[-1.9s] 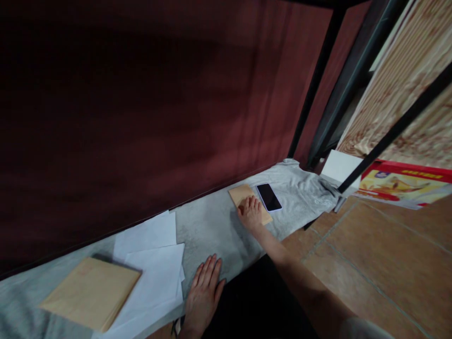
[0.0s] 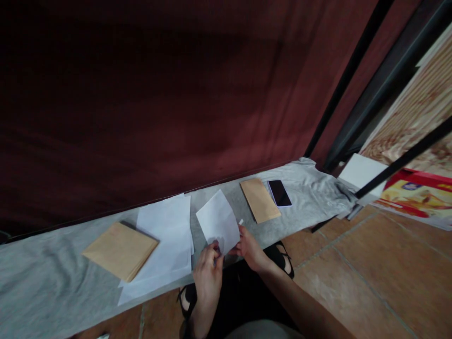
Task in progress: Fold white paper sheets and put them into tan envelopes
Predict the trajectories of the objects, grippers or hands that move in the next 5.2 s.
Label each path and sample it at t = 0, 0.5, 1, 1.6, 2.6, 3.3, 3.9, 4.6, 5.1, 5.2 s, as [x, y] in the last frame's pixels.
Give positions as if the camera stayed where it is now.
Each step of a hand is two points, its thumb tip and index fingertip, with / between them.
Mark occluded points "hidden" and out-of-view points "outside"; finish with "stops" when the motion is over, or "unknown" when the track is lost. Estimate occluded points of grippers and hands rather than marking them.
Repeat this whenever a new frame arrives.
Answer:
left hand: [220, 253]/[220, 258] [205, 248]/[202, 253] [197, 224]/[195, 225] [199, 213]/[198, 207] [219, 199]/[214, 191] [231, 199]/[230, 190] [230, 241]/[230, 226] [227, 256]/[230, 239] [220, 258]/[222, 243] [219, 257]/[223, 243]
right hand: [238, 227]/[230, 228] [241, 229]/[239, 228] [239, 268]/[236, 271] [240, 239]/[235, 226] [238, 240]/[234, 226] [239, 240]/[234, 226] [239, 241]/[234, 227] [237, 256]/[230, 238] [252, 244]/[239, 237] [254, 242]/[240, 235]

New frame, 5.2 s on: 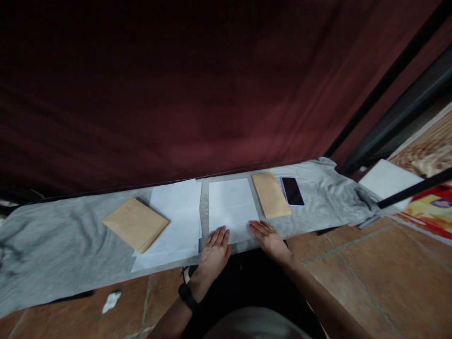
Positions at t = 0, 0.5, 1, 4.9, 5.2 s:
left hand: [225, 245]/[230, 232] [230, 243]/[232, 231] [233, 220]/[229, 207] [231, 243]/[236, 229] [231, 243]/[236, 229]
right hand: [261, 236]/[247, 227] [257, 238]/[246, 226] [257, 240]/[247, 226] [246, 252]/[242, 253] [275, 247]/[267, 239]

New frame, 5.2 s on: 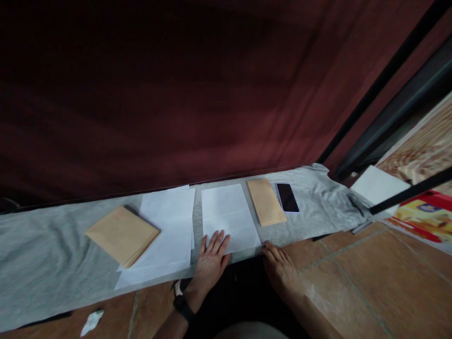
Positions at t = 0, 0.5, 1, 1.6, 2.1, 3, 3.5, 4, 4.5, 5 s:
white paper sheet: [229, 218] [229, 218] [229, 218] [229, 218] [229, 218] [228, 236] [230, 233] [228, 223] stops
left hand: [225, 254]/[230, 238] [232, 243]/[234, 229] [218, 238]/[211, 223] [237, 208]/[233, 198] [227, 244]/[225, 226] [207, 276]/[222, 265] [206, 252]/[208, 253] [204, 233]/[203, 243] [205, 227]/[204, 232] [206, 224]/[203, 226]
right hand: [271, 256]/[262, 249] [239, 250]/[236, 233] [246, 250]/[246, 231] [247, 250]/[247, 231] [248, 252]/[248, 233] [262, 255]/[249, 253] [260, 242]/[255, 240] [252, 226]/[252, 227] [250, 222]/[251, 212] [246, 220]/[243, 212]

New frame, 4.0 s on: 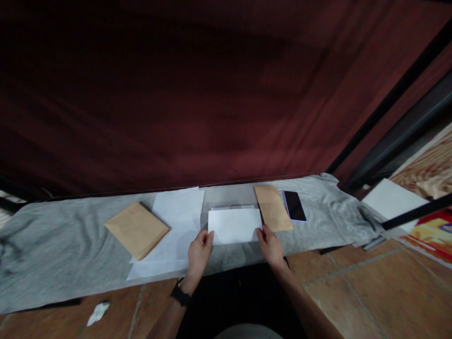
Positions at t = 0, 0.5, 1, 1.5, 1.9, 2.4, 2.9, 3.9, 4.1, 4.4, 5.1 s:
left hand: [211, 234]/[210, 243] [212, 228]/[211, 232] [213, 226]/[210, 227] [213, 224]/[211, 223] [240, 222]/[237, 211] [226, 222]/[221, 210] [226, 222]/[221, 211] [225, 221]/[217, 211] [238, 231]/[235, 216] [233, 233]/[227, 218] [236, 220]/[232, 209]
right hand: [258, 231]/[258, 232] [256, 227]/[257, 217] [253, 225]/[250, 217] [234, 225]/[236, 213] [239, 227]/[236, 213] [243, 219]/[249, 209] [233, 218]/[237, 208] [246, 238]/[251, 223] stops

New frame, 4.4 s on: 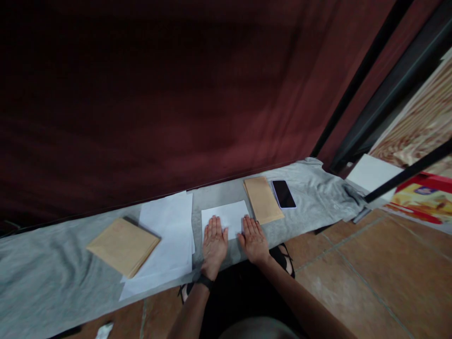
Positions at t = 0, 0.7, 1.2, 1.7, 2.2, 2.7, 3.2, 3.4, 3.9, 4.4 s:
left hand: [225, 231]/[219, 218] [227, 218]/[223, 207] [227, 238]/[223, 225] [232, 241]/[233, 229] [231, 248]/[230, 230] [231, 258]/[216, 237] [228, 257]/[214, 239] [223, 249]/[216, 235] [221, 228]/[219, 214] [222, 221]/[221, 209]
right hand: [240, 235]/[243, 219] [240, 235]/[243, 219] [240, 235]/[244, 219] [243, 236]/[242, 223] [234, 243]/[233, 227] [247, 249]/[247, 229] [236, 245]/[233, 228] [231, 241]/[229, 229] [232, 222]/[232, 211] [228, 216]/[228, 207]

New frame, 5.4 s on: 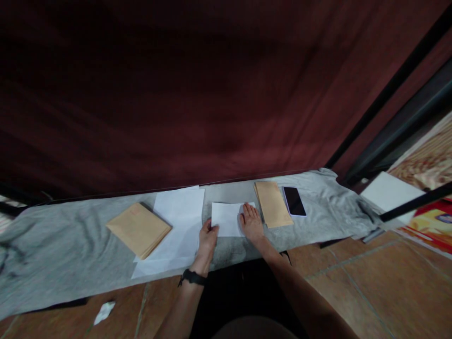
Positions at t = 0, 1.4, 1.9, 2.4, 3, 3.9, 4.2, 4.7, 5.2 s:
right hand: [242, 216]/[244, 206] [245, 234]/[241, 227] [243, 238]/[240, 225] [249, 238]/[249, 223] [242, 238]/[240, 225] [241, 228]/[240, 218] [234, 218]/[233, 209] [239, 220]/[244, 207] [239, 220]/[246, 208]

